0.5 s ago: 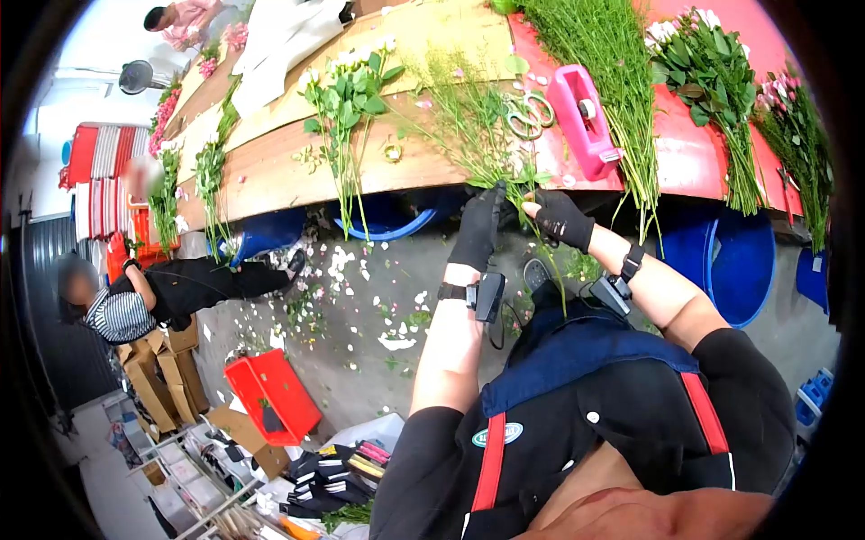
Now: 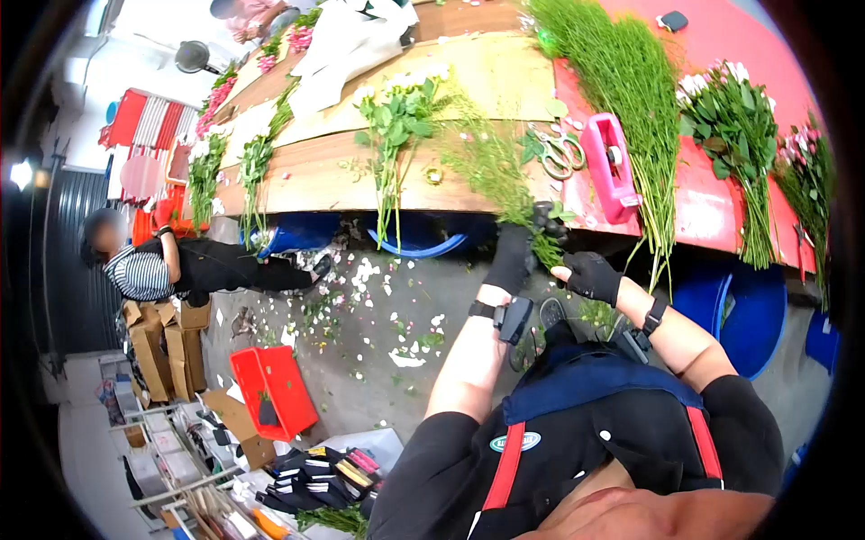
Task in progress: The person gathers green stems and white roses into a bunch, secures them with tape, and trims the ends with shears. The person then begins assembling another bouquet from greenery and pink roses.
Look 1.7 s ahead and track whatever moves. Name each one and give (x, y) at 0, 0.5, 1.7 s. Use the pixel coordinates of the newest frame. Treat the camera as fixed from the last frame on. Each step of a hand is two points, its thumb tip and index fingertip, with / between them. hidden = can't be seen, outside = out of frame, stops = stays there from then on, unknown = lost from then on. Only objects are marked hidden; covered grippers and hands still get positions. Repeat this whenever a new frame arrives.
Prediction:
bunch of wispy green stems: (495, 169) (505, 142) (500, 91)
left hand: (540, 212)/(549, 211) (526, 195)/(542, 182) (489, 101)/(484, 89)
right hand: (556, 272)/(566, 271) (539, 231)/(542, 252) (545, 209)/(551, 220)

